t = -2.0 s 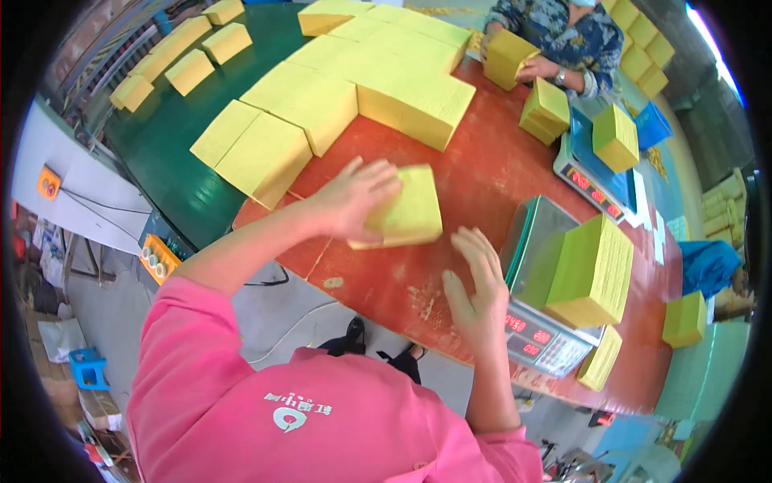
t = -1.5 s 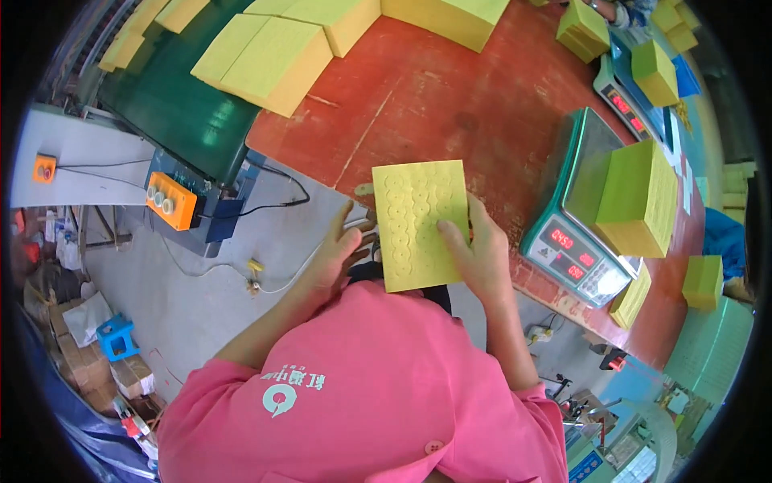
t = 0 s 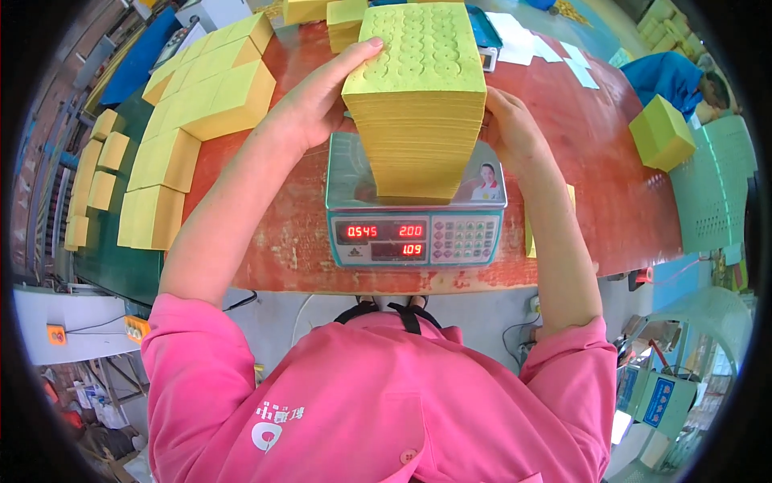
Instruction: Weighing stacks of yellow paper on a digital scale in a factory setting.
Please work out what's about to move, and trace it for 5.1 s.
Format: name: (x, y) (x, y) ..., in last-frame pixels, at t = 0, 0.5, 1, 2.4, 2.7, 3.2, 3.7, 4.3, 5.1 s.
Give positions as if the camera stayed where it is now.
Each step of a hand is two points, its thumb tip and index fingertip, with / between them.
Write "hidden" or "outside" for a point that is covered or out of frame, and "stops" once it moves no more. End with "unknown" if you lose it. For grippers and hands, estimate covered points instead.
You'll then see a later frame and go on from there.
yellow embossed paper stack: (416, 174) (416, 174) (416, 174) (421, 163) (431, 202) (473, 190) (594, 189) (631, 144) (638, 135)
yellow embossed paper stack: (416, 85) (412, 85) (416, 87) (411, 82) (428, 114) (434, 120) (565, 137) (627, 106) (653, 113)
left hand: (386, 43)/(392, 54) (353, 79)/(373, 78) (292, 135)/(313, 121) (341, 80)/(374, 83) (367, 126)/(388, 125) (394, 88)/(406, 102) (483, 112)/(492, 111) (631, 99)/(624, 104) (605, 97)/(585, 93)
right hand: (477, 83)/(455, 87) (479, 96)/(458, 91) (523, 135)/(491, 123) (472, 130)/(460, 116) (487, 179)/(478, 156) (465, 227)/(451, 221) (609, 211)/(587, 181) (633, 152)/(629, 149) (614, 164)/(607, 156)

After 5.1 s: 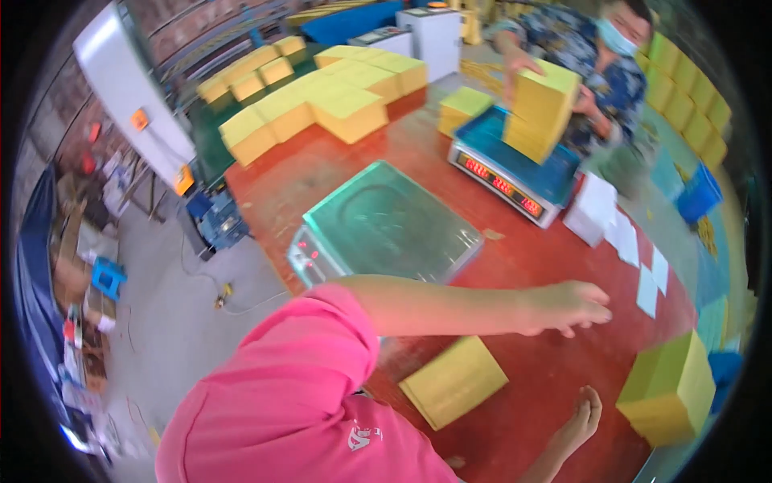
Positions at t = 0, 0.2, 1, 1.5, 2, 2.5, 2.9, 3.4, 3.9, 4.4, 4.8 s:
yellow embossed paper stack: (358, 117) (358, 117) (358, 117) (345, 147) (275, 203) (267, 222) (248, 241) (327, 196) (388, 208) (349, 230) (349, 230)
yellow embossed paper stack: (335, 103) (335, 103) (335, 103) (348, 118) (290, 165) (271, 168) (271, 168) (271, 168) (271, 168) (281, 174) (269, 213)
left hand: (606, 313)/(602, 301) (352, 183)/(365, 190) (298, 115)/(308, 119) (355, 102)/(360, 97) (292, 151)/(303, 138) (264, 213)/(271, 190) (241, 219)/(256, 215) (333, 190)/(371, 197) (337, 199)/(354, 217) (279, 156)/(279, 148) (262, 193)/(274, 171)
right hand: (590, 402)/(592, 390) (467, 340)/(459, 325) (396, 101)/(408, 100) (363, 135)/(370, 137) (296, 195)/(310, 193) (267, 270)/(277, 263) (236, 269)/(255, 258) (282, 220)/(315, 198) (371, 219)/(396, 196) (269, 250)/(275, 231) (281, 216)/(301, 208)

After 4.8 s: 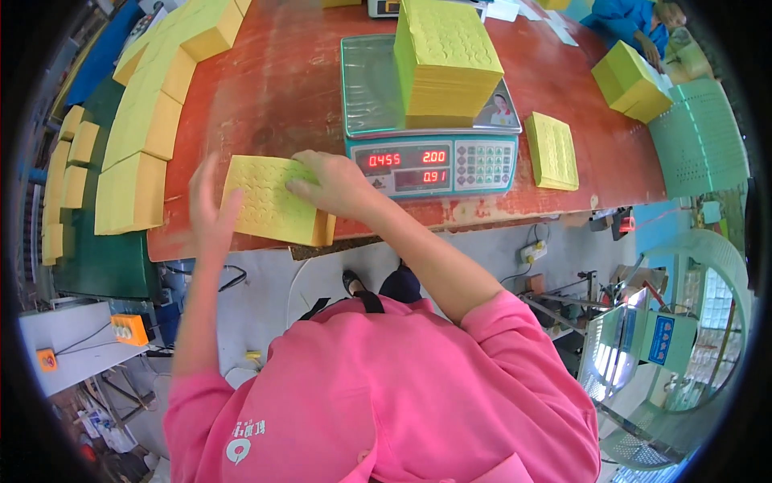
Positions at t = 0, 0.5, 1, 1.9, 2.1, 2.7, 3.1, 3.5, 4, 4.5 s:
yellow embossed paper stack: (277, 200) (254, 237) (312, 129) outside outside outside (469, 26) stops
left hand: (237, 196)/(219, 165) (228, 269)/(249, 249) (270, 210)/(258, 170) outside outside (384, 9)/(395, 14) (306, 75)/(300, 54) (276, 210)/(263, 200) (282, 194)/(275, 176) (287, 64)/(302, 68)
right hand: (294, 186)/(300, 156) (280, 251)/(294, 214) (406, 126)/(387, 126) (496, 13)/(472, 24) (497, 14)/(472, 24) (497, 18)/(473, 16) (545, 47)/(515, 36) (551, 164)/(527, 154) (542, 178)/(521, 167) (541, 122)/(520, 109)

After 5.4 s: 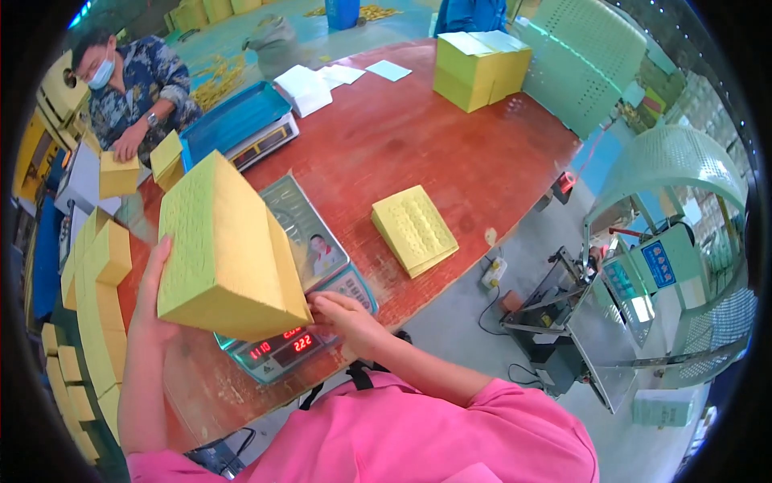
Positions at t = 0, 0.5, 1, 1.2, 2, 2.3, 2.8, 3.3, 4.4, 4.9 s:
yellow embossed paper stack: (275, 284) (404, 156) (441, 98) (440, 99) (420, 98) stops
yellow embossed paper stack: (211, 244) (349, 127) (425, 63) stops
yellow embossed paper stack: (115, 411) (115, 411) (115, 411) (115, 411) (115, 411) (127, 413) (139, 410) (213, 436) (233, 258) (233, 258)
yellow embossed paper stack: (105, 360) (105, 360) (105, 360) (105, 360) (105, 360) (105, 360) (105, 360) (105, 360) (105, 360) (123, 351)
left hand: (160, 242)/(188, 236) (305, 138)/(323, 139) (420, 63)/(412, 77) (429, 61)/(426, 68) (167, 399)/(166, 396) (122, 418)/(117, 420) (137, 410)/(124, 405) (206, 446)/(184, 430) (119, 347)/(108, 347) (130, 355)/(108, 348)
right hand: (318, 302)/(305, 299) (423, 183)/(408, 190) (456, 111)/(446, 115) (452, 124)/(452, 117) (348, 234)/(330, 236) (240, 401)/(229, 403) (241, 455)/(241, 457) (259, 456)/(239, 435) (230, 299)/(201, 269) (181, 385)/(162, 373)

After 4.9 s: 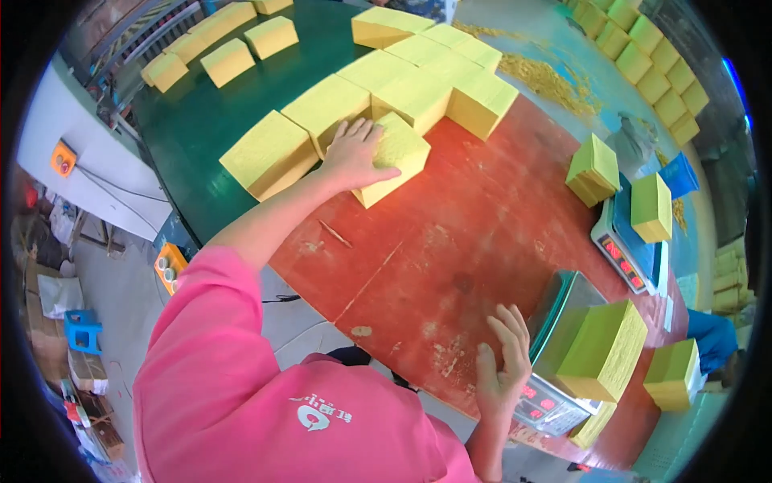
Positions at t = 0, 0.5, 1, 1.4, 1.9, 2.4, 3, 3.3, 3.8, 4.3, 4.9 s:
yellow embossed paper stack: (601, 351) (601, 351) (601, 351) (601, 351) (601, 351) (601, 351) (601, 351) (601, 351) (581, 360) (588, 370) (588, 370)
yellow embossed paper stack: (390, 158) (439, 350) (408, 378) (429, 394) (659, 369) (653, 352) (650, 360) (652, 360) (643, 333) (635, 354) (635, 354)
left hand: (393, 173)/(376, 126) (406, 341)/(416, 296) (374, 387)/(389, 366) (391, 403)/(392, 368) (662, 347)/(651, 326) (664, 330)/(646, 307) (662, 339)/(643, 311) (663, 335)/(640, 309) (631, 297)/(624, 294) (453, 311)/(462, 314) (424, 374)/(427, 373)
right hand: (488, 349)/(494, 322) (469, 352)/(474, 333) (434, 387)/(446, 371) (460, 412)/(464, 388) (659, 374)/(646, 356) (655, 352)/(641, 340) (651, 354)/(635, 343) (648, 355)/(634, 344) (647, 337)/(627, 315) (571, 436)/(566, 425) (532, 449)/(530, 442)

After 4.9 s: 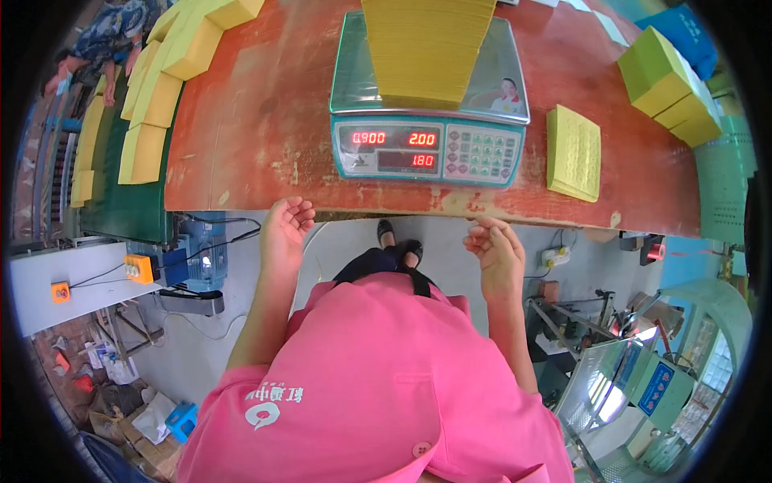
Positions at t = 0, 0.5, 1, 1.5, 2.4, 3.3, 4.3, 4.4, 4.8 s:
yellow embossed paper stack: (422, 72) (422, 72) (456, 95) (480, 75) (615, 73) (609, 61) stops
yellow embossed paper stack: (428, 19) (428, 19) (469, 1) (447, 3) (606, 27) (626, 35) stops
yellow embossed paper stack: (192, 48) (192, 48) (192, 48) (192, 48) (192, 48) (192, 48) (202, 55) (201, 56) (206, 62)
yellow embossed paper stack: (235, 10) (235, 10) (235, 10) (235, 10) (235, 10) (235, 10) (235, 10) (241, 5) (267, 17)
left hand: (282, 199)/(296, 199) (262, 44)/(298, 40) (407, 30)/(420, 31) outside (620, 25)/(604, 36) (518, 9)/(501, 7) (195, 33)/(189, 32) (199, 35)/(190, 31) (206, 44)/(198, 39)
right hand: (494, 228)/(482, 219) (510, 101)/(495, 88) (520, 79)/(506, 61) (512, 100)/(508, 93) (623, 86)/(607, 83) (565, 121)/(552, 108) (230, 1)/outside outside outside

